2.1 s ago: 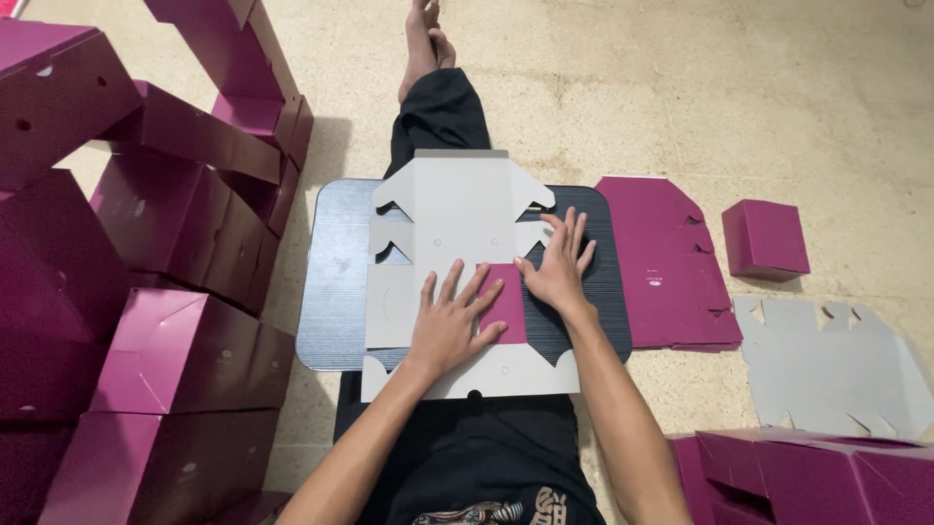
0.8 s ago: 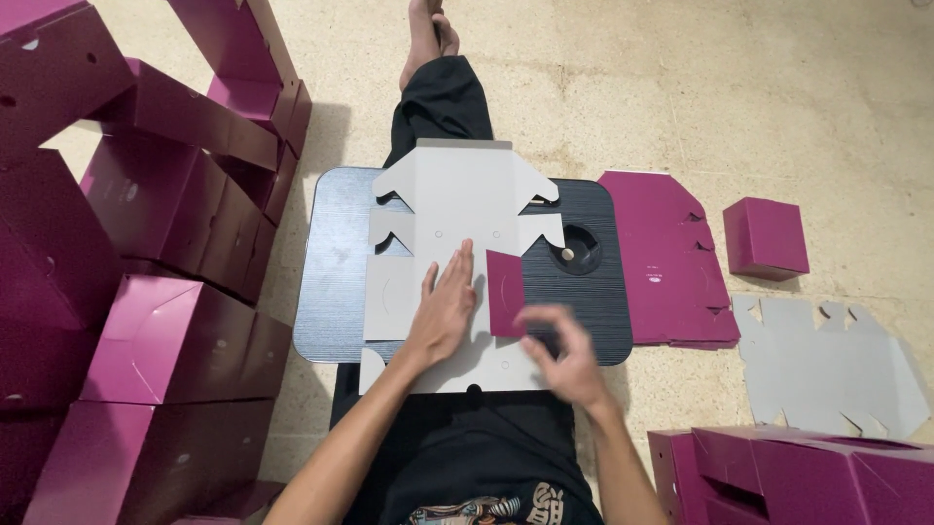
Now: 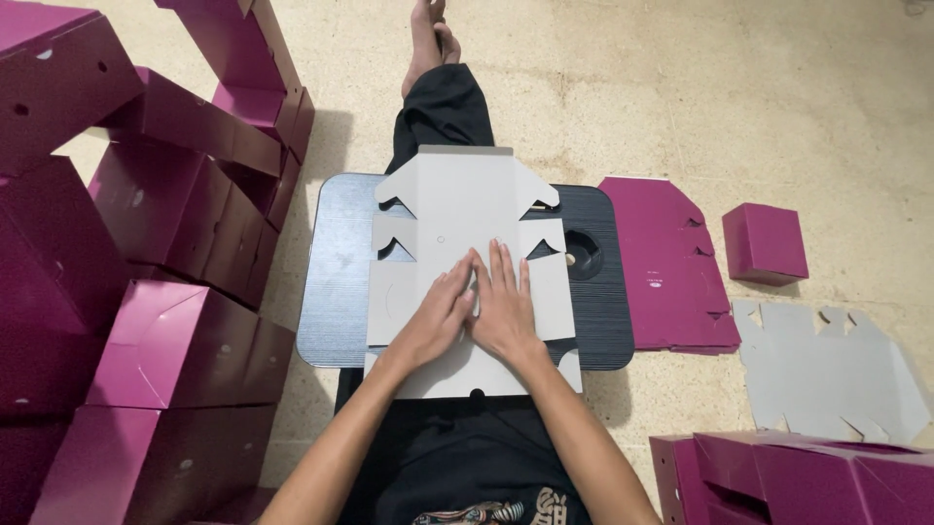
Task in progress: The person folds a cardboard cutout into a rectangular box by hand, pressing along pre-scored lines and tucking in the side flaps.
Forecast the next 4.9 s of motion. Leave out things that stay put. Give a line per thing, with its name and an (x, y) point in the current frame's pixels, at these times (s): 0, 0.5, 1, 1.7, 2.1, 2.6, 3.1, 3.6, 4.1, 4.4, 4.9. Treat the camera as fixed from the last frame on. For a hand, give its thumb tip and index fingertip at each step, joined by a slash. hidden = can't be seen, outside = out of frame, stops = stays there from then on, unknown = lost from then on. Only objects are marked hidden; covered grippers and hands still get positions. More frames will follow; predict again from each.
left hand: (478, 290)/(475, 251) (397, 309)/(364, 282) (412, 309)/(412, 283) (433, 315)/(430, 284) (408, 289)/(413, 273) (423, 282)/(423, 271) (422, 297)/(423, 270) (432, 339)/(426, 263) (426, 275)/(423, 265) (429, 287)/(427, 263) (432, 327)/(425, 261)
right hand: (463, 307)/(474, 253) (445, 298)/(465, 254) (453, 290)/(458, 257) (435, 330)/(450, 263) (434, 333)/(452, 263) (437, 329)/(453, 263) stops

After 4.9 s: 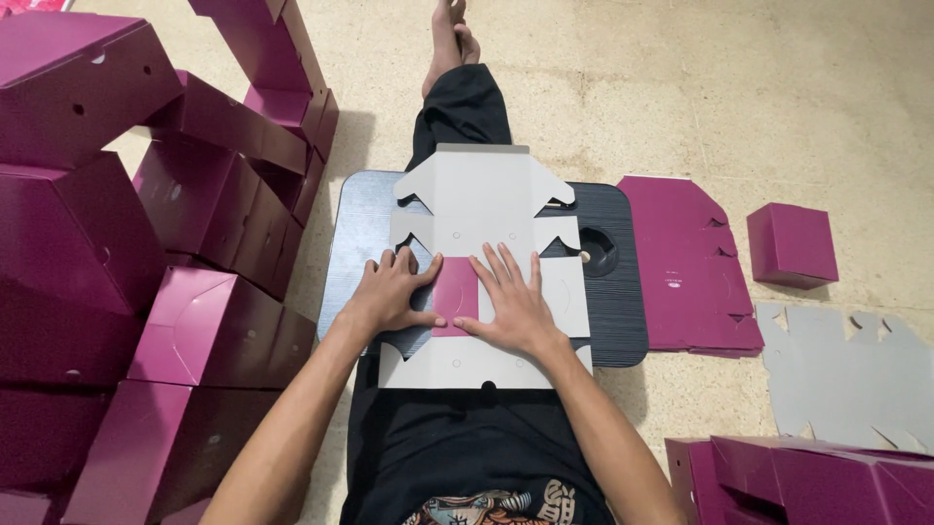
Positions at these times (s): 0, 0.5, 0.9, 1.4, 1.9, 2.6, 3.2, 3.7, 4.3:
left hand: (445, 326)/(440, 260) (446, 342)/(441, 259) (444, 290)/(440, 267) (441, 327)/(443, 262) (447, 344)/(441, 262) (437, 293)/(438, 267) (445, 334)/(439, 263) (446, 326)/(435, 261) (476, 368)/(470, 324)
right hand: (451, 323)/(469, 260) (448, 331)/(469, 259) (448, 340)/(471, 259) (449, 338)/(469, 259) (453, 345)/(470, 260) (462, 333)/(469, 260) (460, 308)/(472, 256) (472, 302)/(471, 281) (483, 301)/(472, 278)

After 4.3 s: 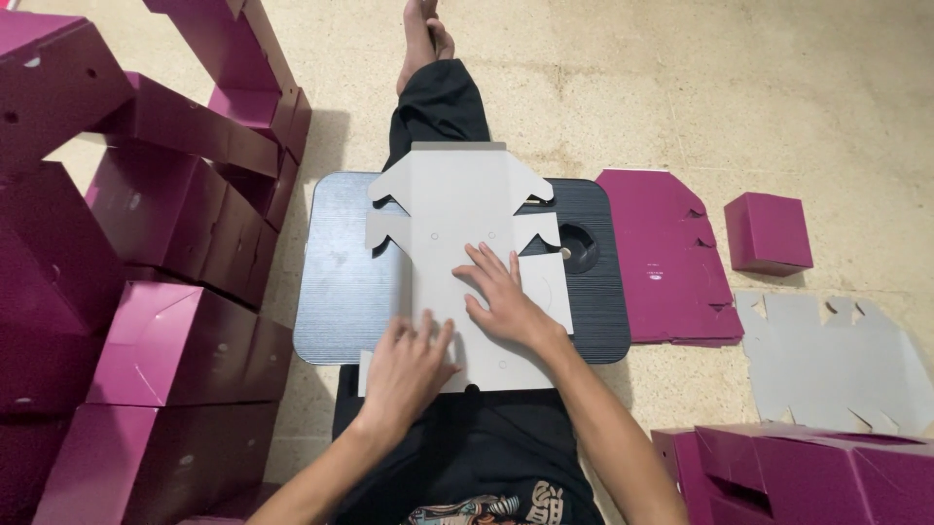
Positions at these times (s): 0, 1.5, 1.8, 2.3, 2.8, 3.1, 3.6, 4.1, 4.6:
left hand: (459, 366)/(452, 322) (423, 323)/(433, 274) (421, 327)/(423, 265) (423, 316)/(424, 313) (419, 330)/(426, 314) stops
right hand: (464, 298)/(452, 275) (476, 331)/(448, 277) (487, 335)/(453, 269) (418, 347)/(434, 261) (410, 345)/(430, 251) (440, 343)/(478, 250) (511, 329)/(551, 245) (461, 341)/(481, 243) (433, 346)/(446, 252)

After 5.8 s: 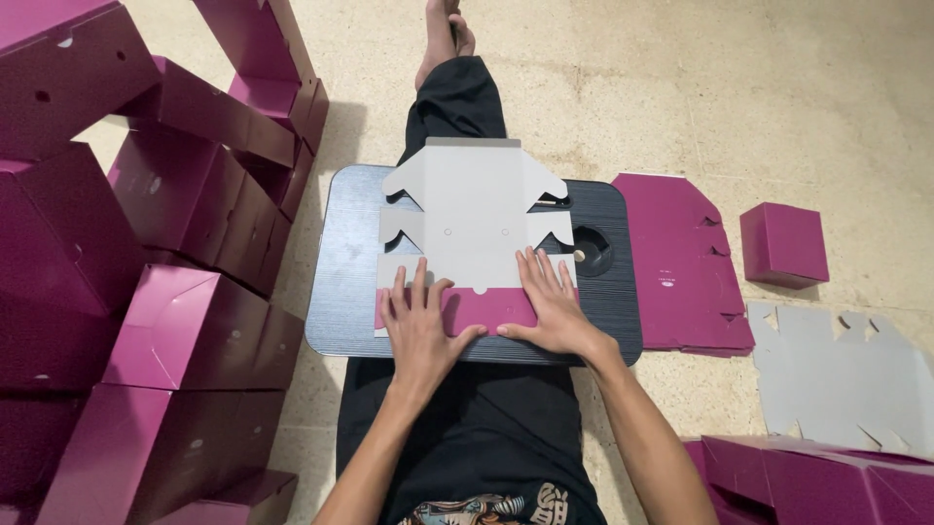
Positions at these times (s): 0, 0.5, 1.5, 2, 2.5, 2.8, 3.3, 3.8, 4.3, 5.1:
grey and magenta cardboard box cutout: (477, 261) (476, 260) (483, 261) (524, 273) (514, 291) (508, 267) (513, 271) stops
left hand: (484, 329)/(450, 286) (440, 330)/(402, 281) (428, 328)/(407, 279) (434, 266)/(429, 254) (426, 247)/(399, 219) (405, 302)/(429, 277) (404, 378)/(416, 331) (418, 380)/(407, 291) (420, 351)/(373, 299) (404, 316)/(395, 311)
right hand: (495, 335)/(515, 256) (495, 335)/(519, 255) (523, 341)/(531, 291) (485, 356)/(493, 359) (419, 314)/(435, 266) (424, 303)/(425, 253) (435, 313)/(431, 267) (437, 314)/(432, 269) (435, 311)/(433, 269) (442, 317)/(427, 292)

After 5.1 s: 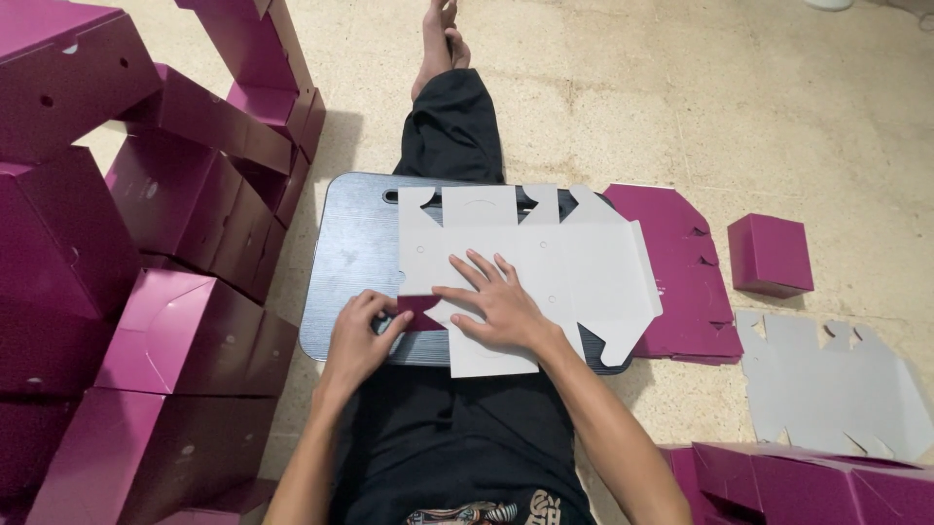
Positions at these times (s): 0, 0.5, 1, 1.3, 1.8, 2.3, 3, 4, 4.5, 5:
left hand: (412, 317)/(402, 312) (405, 315)/(422, 302) (405, 322)/(421, 303) (412, 328)/(417, 303) (437, 330)/(425, 261) (434, 335)/(430, 243) (452, 231)/(427, 180) (447, 263)/(445, 248) (466, 298)/(439, 257) (463, 294)/(435, 262)
right hand: (450, 318)/(434, 294) (448, 323)/(438, 290) (412, 330)/(435, 258) (426, 333)/(436, 257) (429, 334)/(439, 258) (431, 333)/(442, 259) (444, 283)/(451, 242) (473, 286)/(455, 254) (415, 222)/(464, 184) (437, 227)/(480, 173)

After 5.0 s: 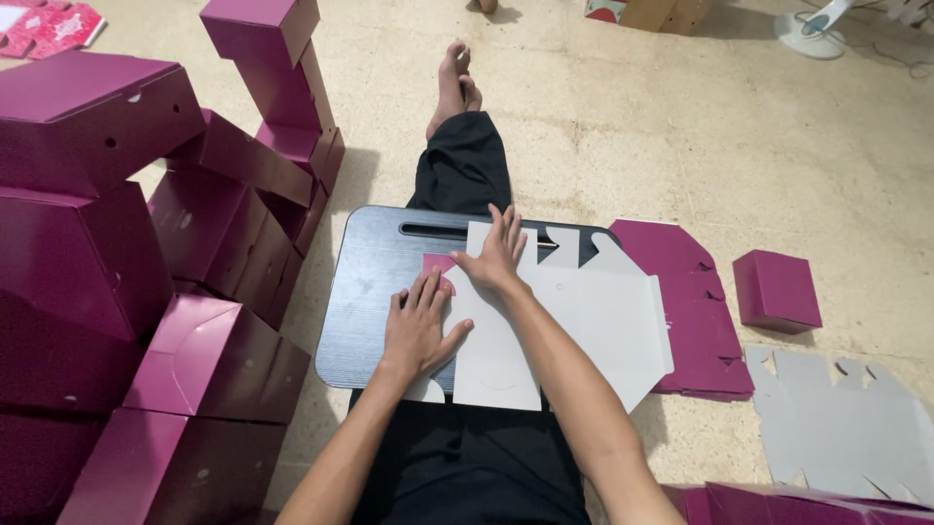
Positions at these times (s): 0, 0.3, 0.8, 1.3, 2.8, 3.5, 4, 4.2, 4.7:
left hand: (475, 320)/(447, 288) (473, 321)/(448, 290) (470, 323)/(448, 288) (470, 320)/(445, 290) (448, 282)/(440, 253) (464, 273)/(456, 242) (488, 386)/(496, 344) (475, 348)/(485, 321) (485, 322)/(482, 301)
right hand: (450, 255)/(492, 205) (454, 253)/(492, 203) (421, 252)/(481, 205) (451, 255)/(490, 204) (518, 314)/(516, 287) (507, 334)/(508, 304) (537, 440)/(533, 345) (550, 413)/(540, 357) (576, 337)/(565, 345)

